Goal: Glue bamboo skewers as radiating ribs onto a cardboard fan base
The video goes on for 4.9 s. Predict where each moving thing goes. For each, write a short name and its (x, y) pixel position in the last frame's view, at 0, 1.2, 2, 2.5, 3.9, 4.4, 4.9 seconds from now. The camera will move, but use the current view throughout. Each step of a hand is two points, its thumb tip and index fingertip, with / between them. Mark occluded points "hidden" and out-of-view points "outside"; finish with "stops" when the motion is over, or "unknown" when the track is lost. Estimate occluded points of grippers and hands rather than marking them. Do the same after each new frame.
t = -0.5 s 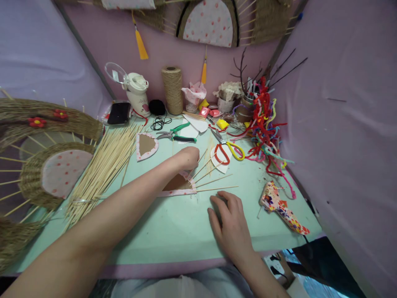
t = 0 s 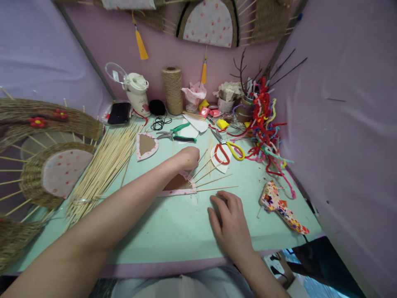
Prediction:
bunch of short bamboo skewers: (208, 160) (208, 160) (208, 160) (208, 160) (207, 153) (209, 148) (211, 144)
right hand: (213, 208)/(211, 198) (213, 208)/(211, 198) (237, 155)/(234, 150) (211, 136)/(213, 134) (205, 132)/(209, 129) unknown

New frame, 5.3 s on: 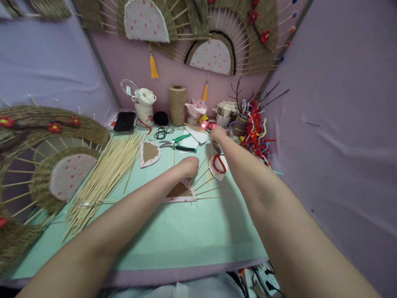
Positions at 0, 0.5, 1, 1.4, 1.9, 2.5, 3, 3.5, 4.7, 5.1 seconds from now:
bunch of short bamboo skewers: (212, 151) (225, 133) (228, 151) (227, 154) (224, 155) (209, 162) (190, 165) (195, 157) hidden hidden
thin bamboo skewer rib: (201, 166) (201, 167) (200, 168) (200, 169) (200, 177) stops
thin bamboo skewer rib: hidden hidden hidden hidden hidden hidden (181, 166) (182, 172) (182, 178) (183, 175)
left hand: (192, 176)/(195, 173) (192, 175)/(195, 175) (193, 174)/(194, 174) (193, 173)/(195, 175) (207, 158)/(205, 160) (208, 163)/(208, 165) (183, 162)/(183, 164) (182, 169)/(181, 170) (181, 170)/(183, 166) (180, 169)/(182, 165)
right hand: (207, 134)/(210, 131) (224, 126)/(221, 125) (226, 147)/(225, 143) (225, 149)/(225, 145) (222, 149)/(222, 146) (211, 150)/(212, 150) (189, 152)/(192, 156) (191, 158)/(194, 161) (192, 143)/(194, 140) (203, 142)/(204, 143)

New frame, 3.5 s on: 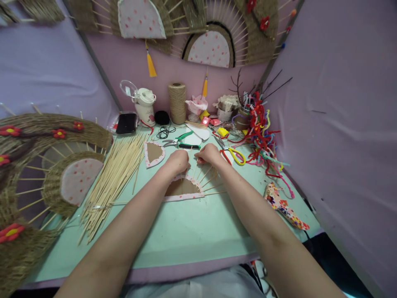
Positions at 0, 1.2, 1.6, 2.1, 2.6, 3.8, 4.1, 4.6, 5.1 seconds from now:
bunch of short bamboo skewers: (200, 154) hidden hidden hidden hidden (164, 143) (166, 156) (169, 158) (162, 163)
thin bamboo skewer rib: (187, 170) (188, 175) (189, 172) (202, 170) stops
short bamboo measuring stick: hidden hidden hidden hidden hidden hidden hidden (236, 136) (201, 187)
left hand: (188, 167)/(186, 168) (187, 167)/(188, 164) (185, 166)/(187, 163) (187, 161)/(189, 162) (195, 162)/(194, 164) (162, 152)/(161, 145) (162, 154)/(165, 153) (165, 157)/(167, 154) (188, 181)/(196, 180)
right hand: (196, 156)/(198, 158) (196, 140)/(197, 137) (207, 139)/(208, 139) (236, 184)/(234, 184) (227, 178)/(224, 177) (255, 149)/(251, 151) (239, 148)/(242, 142) (242, 143)/(240, 144) (209, 193)/(206, 196)

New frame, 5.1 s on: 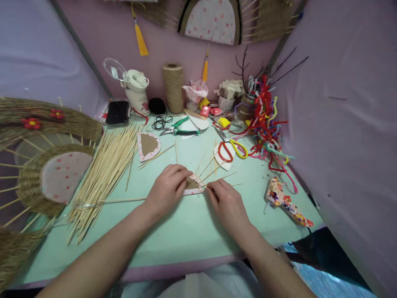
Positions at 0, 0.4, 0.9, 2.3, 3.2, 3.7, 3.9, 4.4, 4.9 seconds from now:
thin bamboo skewer rib: (202, 163) (202, 163) (202, 163) (202, 163) (202, 163) (202, 160) (202, 161) (200, 159) (207, 148)
left hand: (184, 177)/(193, 176) (191, 179)/(195, 178) (190, 170)/(192, 176) (188, 170)/(191, 177) (189, 166)/(196, 167) (204, 152)/(204, 155) (203, 155)/(198, 159) (201, 156)/(197, 160) (210, 159)/(205, 162)
right hand: (208, 189)/(205, 192) (206, 191)/(202, 193) (209, 196)/(204, 193) (206, 198)/(201, 199) (207, 197)/(203, 201) stops

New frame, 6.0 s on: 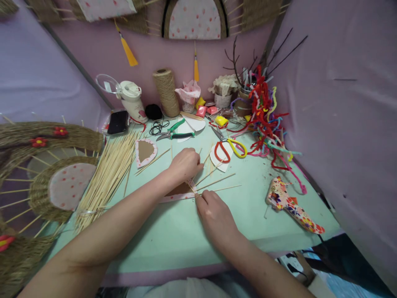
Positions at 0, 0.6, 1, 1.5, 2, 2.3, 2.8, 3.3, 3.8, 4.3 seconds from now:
thin bamboo skewer rib: (200, 151) (195, 155) (195, 156) (194, 161) (194, 161) (194, 161) (194, 160) (195, 160) (197, 153) (197, 153)
left hand: (200, 163)/(196, 168) (191, 159)/(189, 163) (192, 160)/(190, 165) (199, 166)/(198, 167) (187, 161)/(184, 164) (191, 170)/(188, 175) (189, 169)/(188, 173) (190, 170)/(188, 173) (193, 165)/(188, 170) (199, 167)/(195, 170)

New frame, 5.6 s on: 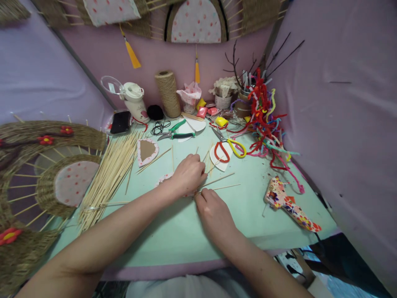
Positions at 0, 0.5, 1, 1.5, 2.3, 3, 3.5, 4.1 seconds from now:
left hand: (204, 172)/(201, 175) (208, 180)/(204, 184) (205, 178)/(202, 183) (206, 179)/(203, 184) (189, 175)/(196, 175) (176, 179)/(186, 175) (178, 181)/(187, 176) (177, 183)/(187, 177)
right hand: (202, 199)/(197, 201) (203, 200)/(195, 199) (203, 200)/(197, 202) (202, 199)/(196, 202) (201, 200)/(196, 203) (203, 200)/(198, 205) (198, 202)/(195, 198) (229, 183)/(226, 179)

